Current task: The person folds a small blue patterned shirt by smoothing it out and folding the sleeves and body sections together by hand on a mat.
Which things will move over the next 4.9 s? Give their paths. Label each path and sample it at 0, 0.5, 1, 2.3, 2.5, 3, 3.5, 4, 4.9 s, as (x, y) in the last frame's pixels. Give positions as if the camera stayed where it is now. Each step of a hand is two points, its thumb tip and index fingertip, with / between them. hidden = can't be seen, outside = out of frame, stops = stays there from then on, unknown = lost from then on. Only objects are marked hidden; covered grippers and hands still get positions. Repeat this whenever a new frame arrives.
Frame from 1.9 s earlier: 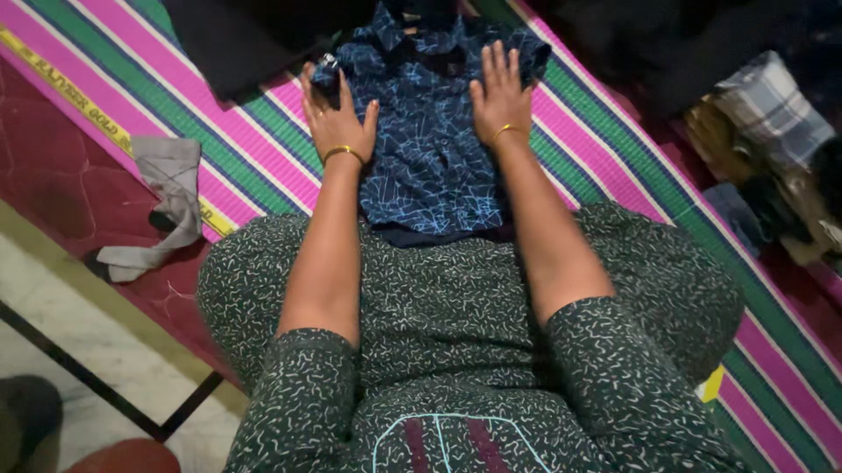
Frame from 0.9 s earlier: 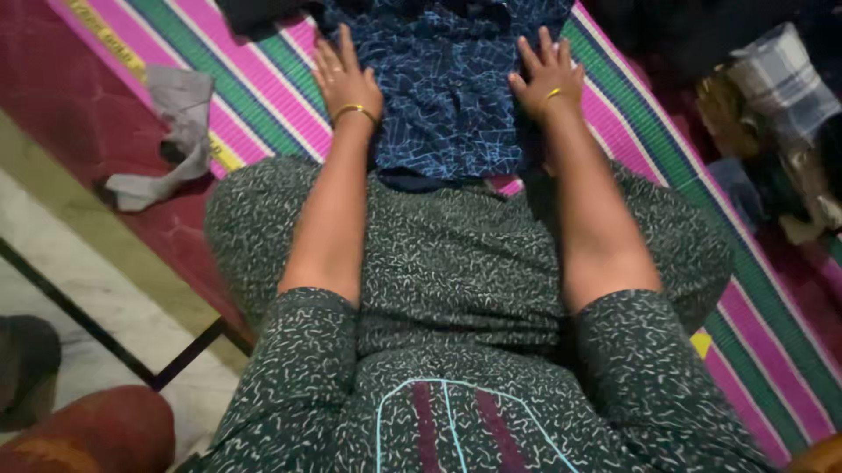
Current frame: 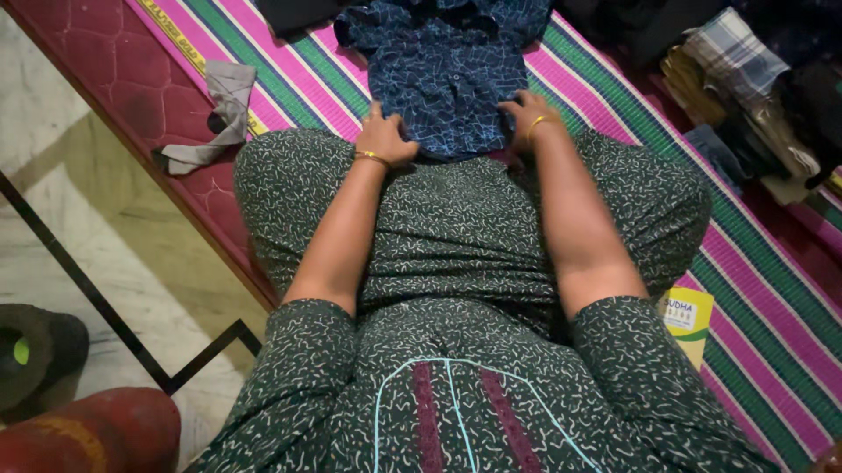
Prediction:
small blue patterned shirt: (445, 68) (445, 70) (446, 72) (449, 78) (448, 81) (444, 82) (452, 84) stops
left hand: (409, 142)/(398, 126) (409, 137)/(410, 131) (420, 155)/(407, 145) (411, 150)/(410, 144) (408, 152)/(406, 148) (421, 154)/(424, 144) (444, 159)/(452, 123) (445, 167)/(438, 123) (447, 135)/(412, 99)
right hand: (516, 162)/(501, 105) (495, 136)/(487, 127) (496, 141)/(489, 136) (488, 152)/(480, 150) (479, 156)/(480, 152) (489, 157)/(488, 152) (467, 172)/(454, 119) (440, 172)/(449, 120) (480, 119)/(496, 88)

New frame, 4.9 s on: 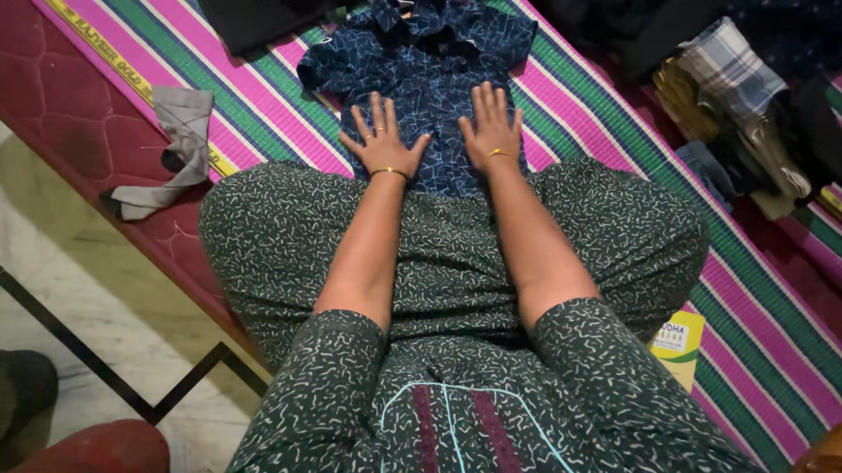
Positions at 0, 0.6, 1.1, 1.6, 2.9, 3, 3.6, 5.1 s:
left hand: (427, 138)/(389, 99) (419, 129)/(383, 91) (369, 81)/(376, 75) (386, 80)/(385, 76) (380, 77)/(381, 79) (374, 76)/(377, 76) (385, 81)/(383, 77) (386, 70)/(379, 73)
right hand: (462, 120)/(479, 86) (426, 123)/(436, 87) (433, 112)/(436, 88) (431, 97)/(442, 88) (431, 96)/(442, 93) stops

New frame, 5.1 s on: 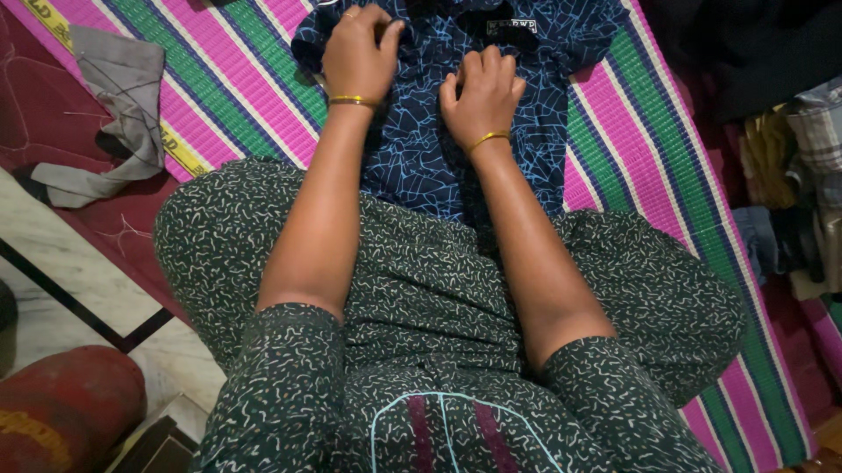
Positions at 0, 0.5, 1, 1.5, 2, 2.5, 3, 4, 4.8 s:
left hand: (397, 23)/(387, 26) (418, 28)/(407, 32) (413, 66)/(400, 48) (440, 97)/(429, 77) (485, 144)/(501, 87) (481, 120)/(487, 63) (473, 102)/(480, 55) (435, 55)/outside (439, 60)/(440, 23)
right hand: (450, 76)/(464, 76) (448, 77)/(463, 75) (448, 78)/(463, 77) (508, 62)/(518, 47) (526, 68)/(527, 60) (501, 61)/(497, 51) (515, 70)/(506, 64) (514, 69)/(540, 46) (496, 54)/(521, 13)

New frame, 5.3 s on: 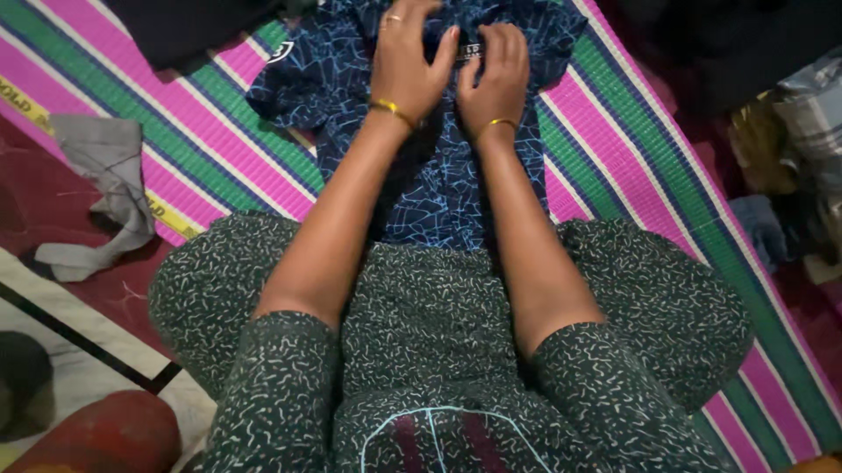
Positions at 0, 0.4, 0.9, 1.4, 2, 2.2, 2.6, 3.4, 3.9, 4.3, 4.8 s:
small blue patterned shirt: (432, 118) (432, 118) (432, 118) (432, 118) (432, 118) (432, 118) (432, 118) (423, 86) (422, 78) (421, 82) (425, 88)
left hand: (454, 36)/(434, 9) outside outside/(430, 0) outside (436, 18)/outside (324, 117)/(320, 93) (312, 91)/(309, 72) (270, 43)/(253, 49) (252, 11)/(252, 22) (274, 33)/(232, 38) (258, 42)/(179, 16)
right hand: (474, 58)/(484, 30) (477, 56)/(489, 22) (462, 48)/outside (464, 48)/outside (485, 60)/(538, 13) (475, 86)/(523, 41) (424, 120)/(445, 67) (423, 123)/(441, 69) unknown

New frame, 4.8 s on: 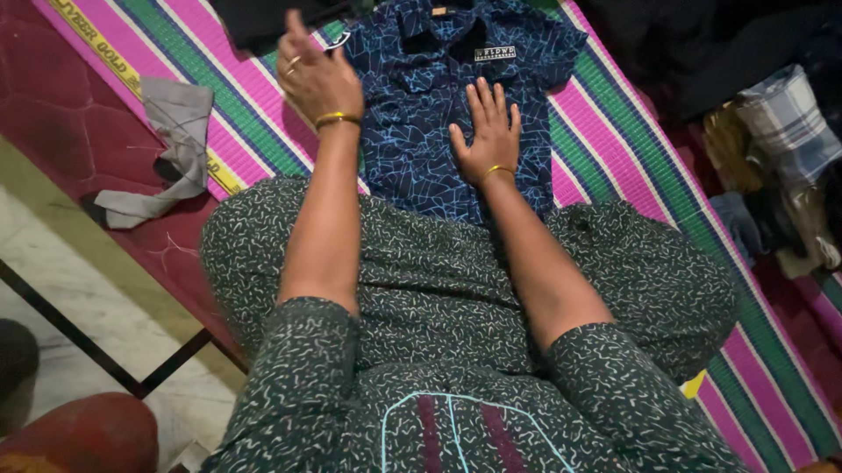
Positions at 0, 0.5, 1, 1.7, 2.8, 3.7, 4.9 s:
small blue patterned shirt: (453, 108) (453, 108) (453, 108) (453, 108) (453, 108) (463, 98) (538, 143)
left hand: (337, 52)/(290, 19) (413, 70)/(382, 35) (418, 76)/(384, 32) (437, 76)/(416, 54) (414, 43)/outside (415, 38)/(402, 27) (588, 129)/(589, 61)
right hand: (454, 128)/(472, 85) (457, 129)/(475, 86) (458, 127)/(476, 85) (473, 66)/(484, 45) (509, 35)/outside (533, 70)/(533, 46) (580, 146)/(597, 74)

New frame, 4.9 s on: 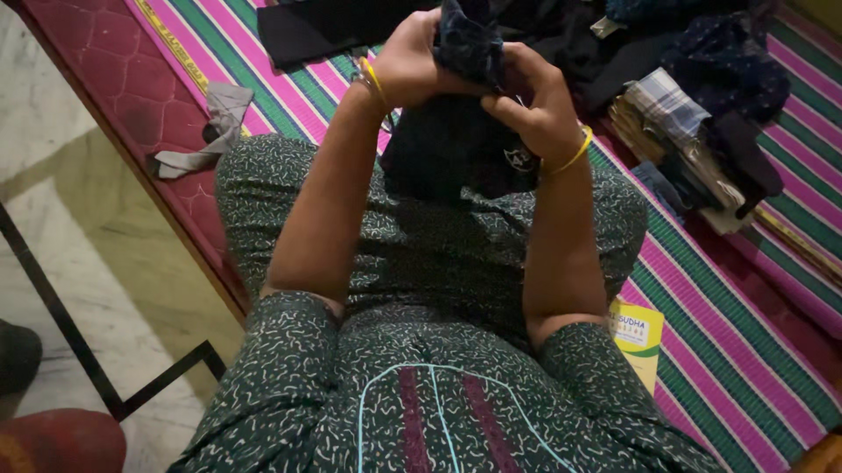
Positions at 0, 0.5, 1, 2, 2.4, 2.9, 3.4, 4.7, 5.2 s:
small blue patterned shirt: (458, 105) (448, 70) (473, 24) (430, 116) (429, 114) (427, 122) (426, 123) (423, 126) (426, 132)
right hand: (487, 102)/(488, 47) (532, 82)/(534, 74) (492, 83)/(492, 73) (509, 122)/(522, 120) (527, 112)/(537, 108) (505, 135)/(521, 135) (510, 123)/(518, 133) (435, 124)/(448, 93) (397, 138)/(405, 99)

